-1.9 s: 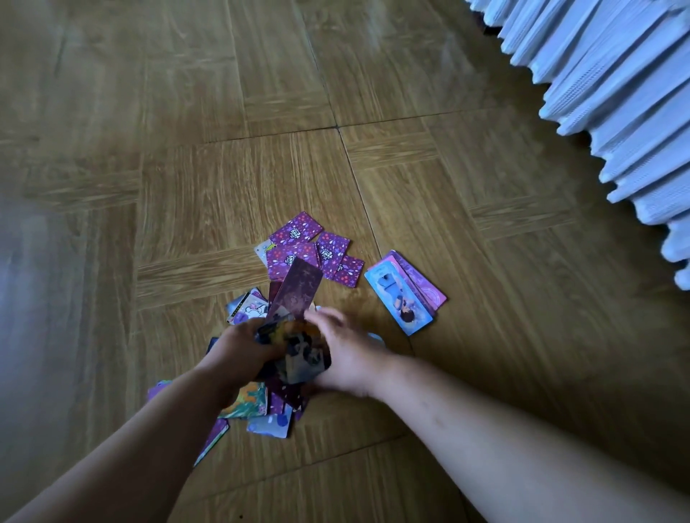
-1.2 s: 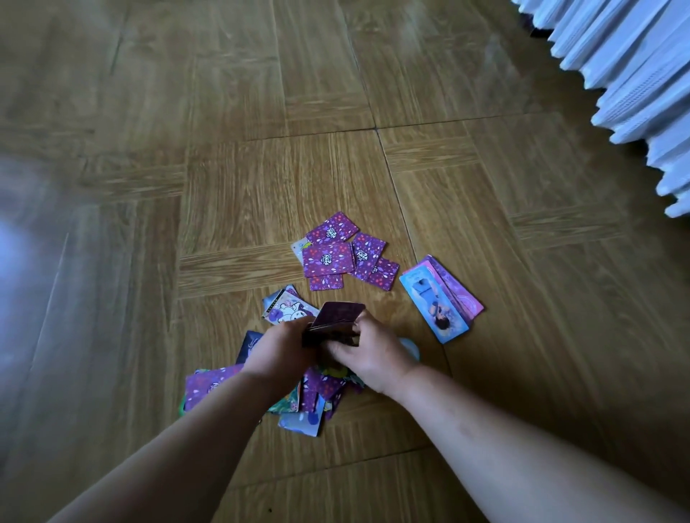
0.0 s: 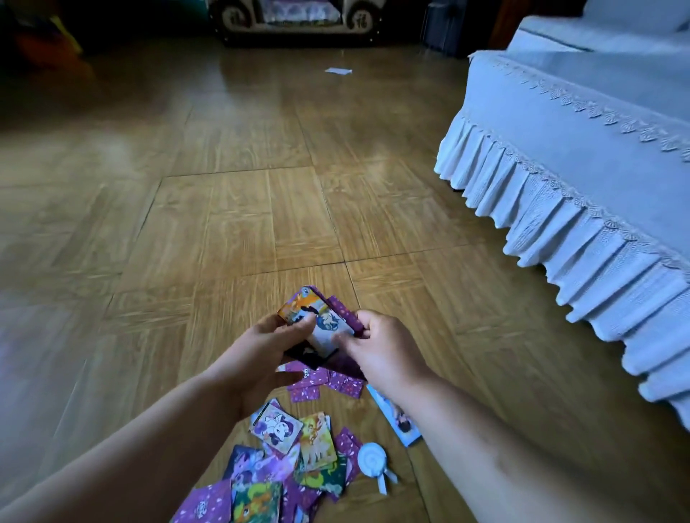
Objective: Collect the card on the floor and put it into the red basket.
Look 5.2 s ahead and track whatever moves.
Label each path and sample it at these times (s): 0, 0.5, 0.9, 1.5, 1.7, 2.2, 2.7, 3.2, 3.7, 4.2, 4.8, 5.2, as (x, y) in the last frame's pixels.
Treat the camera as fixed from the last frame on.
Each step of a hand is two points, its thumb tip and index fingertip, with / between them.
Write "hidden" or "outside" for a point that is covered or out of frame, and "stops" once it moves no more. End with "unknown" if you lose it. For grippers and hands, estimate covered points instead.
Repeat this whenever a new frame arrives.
stack of cartoon cards: (319, 324) (273, 326) (211, 356) (246, 375) (247, 380) (241, 371) (244, 382) (242, 402) (241, 409) (242, 416) (172, 508) outside
loose pile of cartoon cards: (286, 464) (286, 464) (286, 464) (286, 464) (286, 464) (286, 464) (286, 464) (286, 464) (286, 464) (286, 464) (259, 492) (274, 469)
purple patterned card: hidden hidden (348, 317) (348, 317) (348, 317) (348, 317) (348, 317) (348, 317) (348, 317) (301, 345) (285, 386) (285, 386)
left hand: (317, 320)/(320, 327) (253, 281)/(280, 314) (182, 329)/(224, 343) (233, 352)/(243, 370) (240, 337)/(248, 362) (206, 357)/(243, 362) (244, 357)/(255, 368) (237, 369)/(223, 377) (249, 382)/(248, 395) (252, 382)/(245, 396) (193, 461)/(173, 479) (196, 489)/(182, 513)
right hand: (330, 332)/(337, 337) (282, 333)/(286, 326) (226, 358)/(232, 349) (253, 379)/(259, 379) (251, 385)/(256, 375) (251, 377)/(258, 360) (256, 394)/(240, 347) (251, 389)/(265, 362) (294, 381)/(312, 356) (293, 381)/(311, 352) outside/(266, 445) (295, 435)/(332, 407)

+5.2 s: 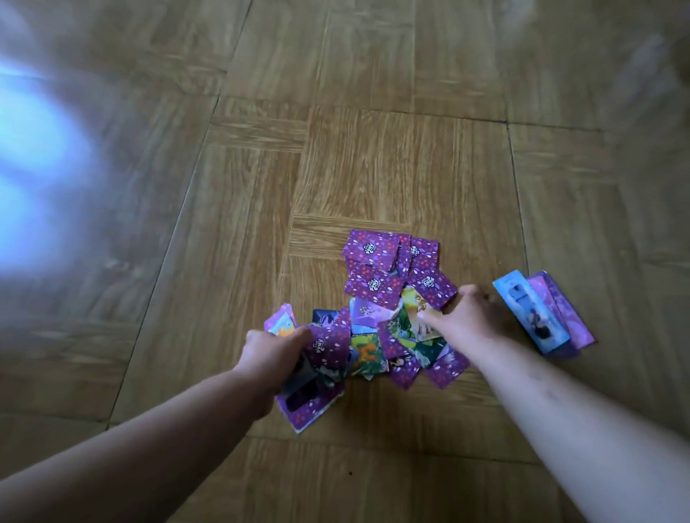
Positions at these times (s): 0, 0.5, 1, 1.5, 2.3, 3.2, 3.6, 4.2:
stack of cartoon cards: (293, 361) (322, 355) (330, 347) (306, 311) (317, 307) (339, 299) (385, 306) (421, 330)
loose pile of cartoon cards: (379, 334) (372, 328) (368, 321) (363, 320) (358, 326) hidden hidden hidden
purple patterned card: (371, 249) (371, 249) (371, 249) (346, 235) (334, 241) stops
left hand: (314, 332)/(292, 345) (345, 323)/(335, 339) (352, 310)/(337, 324) (334, 281)/(311, 288) (347, 307)/(316, 298) (363, 340)/(331, 290) (409, 291)/(378, 264) (453, 312)/(414, 286)
right hand: (416, 313)/(460, 297) (372, 335)/(404, 315) (374, 324)/(388, 295) (365, 274)/(369, 237) (379, 317)/(423, 301) (310, 317)/(316, 312) (395, 320)/(391, 305) (413, 345)/(418, 332)

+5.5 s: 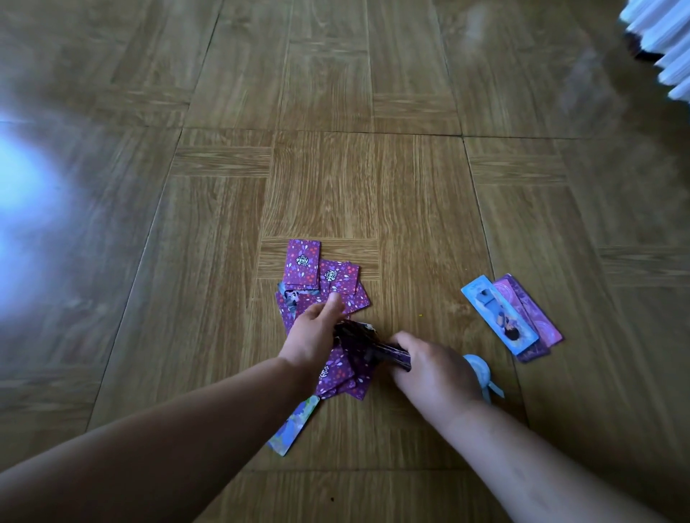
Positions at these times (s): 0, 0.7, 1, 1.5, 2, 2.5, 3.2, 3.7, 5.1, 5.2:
stack of cartoon cards: (369, 343) (369, 311) (356, 319) (360, 322) (358, 314) (318, 315) (344, 321) (336, 308) (269, 339) (263, 338)
left hand: (345, 292)/(352, 307) (374, 261)/(339, 272) (353, 287)/(320, 286) (361, 291)/(327, 285) (365, 274)/(328, 288) (320, 287)/(317, 268) (367, 276)/(369, 294) (372, 304)/(352, 283) (272, 307)/(267, 282) (266, 303)/(263, 282)
right hand: (390, 358)/(387, 344) (352, 325)/(373, 313) (349, 348)/(359, 315) (354, 347)/(366, 339) (341, 338)/(388, 319) (379, 298)/(403, 297) (359, 365)/(342, 316) (393, 291)/(399, 293) (309, 290)/(306, 295) (334, 273)/(334, 277)

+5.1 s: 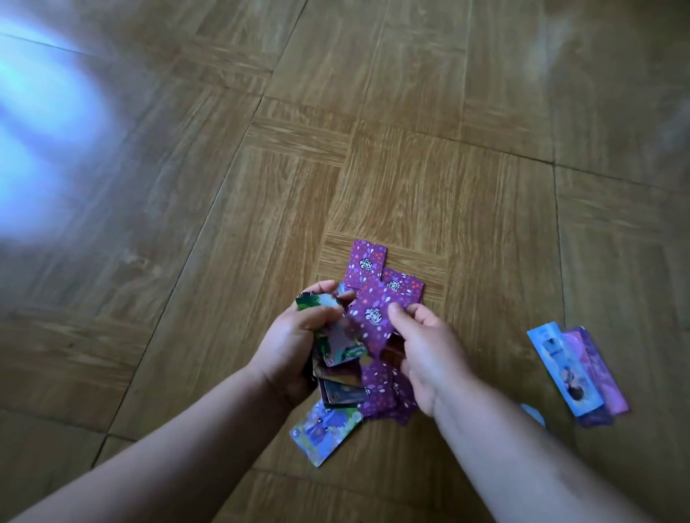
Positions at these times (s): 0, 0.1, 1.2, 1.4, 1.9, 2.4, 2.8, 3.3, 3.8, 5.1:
stack of cartoon cards: (334, 347) (327, 344) (339, 360) (336, 358) (371, 370) (375, 359) (386, 351) (389, 351) (407, 342) (415, 349)
left hand: (343, 314)/(342, 286) (337, 308)/(336, 284) (358, 335)/(370, 327) (356, 329)/(362, 313) (391, 336)/(395, 334) (389, 328)/(382, 287) (418, 296)/(389, 301) (362, 279)/(403, 333) (423, 310)/(383, 289) (370, 305)/(385, 306)
right hand: (381, 303)/(378, 308) (411, 291)/(410, 295) (365, 344)/(412, 321) (368, 342)/(401, 327) (395, 300)/(404, 309) (396, 348)/(406, 326) (397, 360)/(381, 333) (345, 392)/(378, 325) (418, 356)/(405, 323) (419, 377)/(431, 341)

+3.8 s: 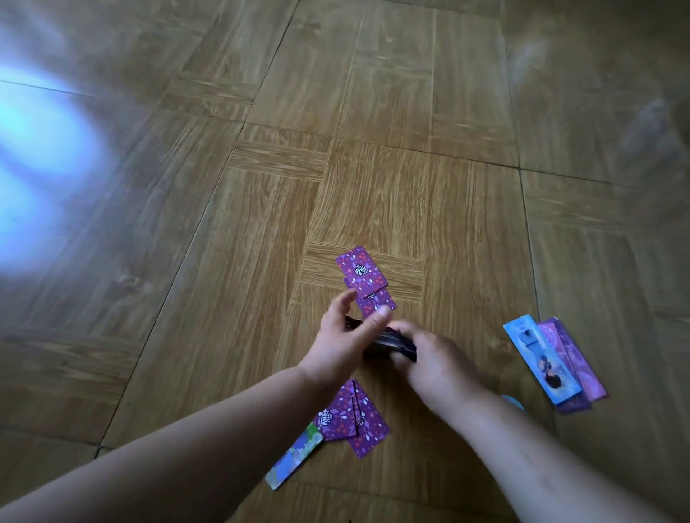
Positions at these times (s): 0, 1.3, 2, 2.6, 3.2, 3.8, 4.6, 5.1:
stack of cartoon cards: (383, 339) (393, 346) (399, 351) (383, 349) (380, 335) (230, 399) (228, 396) (241, 388)
blue and green pony card: (294, 457) (294, 457) (294, 457) (294, 457) (294, 457) (294, 457) (328, 410) (340, 418)
small bunch of purple cards: (351, 417) (351, 417) (351, 417) (351, 417) (351, 417) (318, 403) (302, 403) (339, 401)
left hand: (391, 305)/(360, 292) (349, 307)/(363, 307) (379, 324)/(385, 321) (345, 320)/(359, 311) (393, 307)/(372, 310) (252, 364)/(228, 344) (243, 362)/(216, 345) (254, 356)/(229, 337)
right hand: (395, 352)/(382, 322) (399, 373)/(408, 338) (397, 373)/(406, 343) (397, 363)/(393, 342) (369, 351)/(386, 333) (322, 425)/(355, 374) (327, 425)/(340, 382) (348, 422)/(353, 403)

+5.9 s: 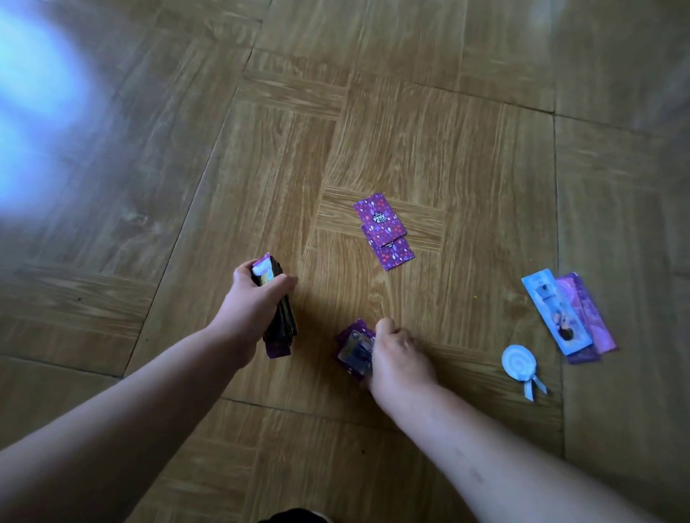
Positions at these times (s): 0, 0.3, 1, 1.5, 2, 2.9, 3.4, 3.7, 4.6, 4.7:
stack of cartoon cards: (277, 306) (293, 305) (313, 299) (307, 299) (285, 285) (326, 284) (398, 287) (417, 315) (428, 303) (427, 307)
purple patterned card: (379, 218) (379, 218) (379, 218) (379, 218) (365, 208) (410, 247) hidden hidden hidden hidden
blue and green pony card: (358, 352) (407, 312) (402, 314) (407, 313) (373, 231) (423, 275) hidden hidden hidden hidden
small bunch of purple cards: (353, 339) (402, 297) (398, 298) (403, 296) (371, 218) (418, 260) hidden hidden hidden hidden
left hand: (292, 274)/(263, 260) (314, 275)/(287, 262) (334, 270)/(309, 255) (324, 268)/(303, 254) (296, 250)/(270, 237) (342, 250)/(310, 221) (414, 253)/(387, 247) (416, 288)/(398, 262) (411, 279)/(411, 263) (412, 279)/(413, 264)
right hand: (374, 369)/(380, 329) (399, 339)/(430, 299) (403, 335)/(433, 299) (398, 337)/(429, 298) (360, 256)/(405, 221) (429, 286)/(432, 279) (388, 314)/(399, 301) (439, 328)/(434, 289) (434, 327)/(437, 288) (427, 330)/(434, 291)

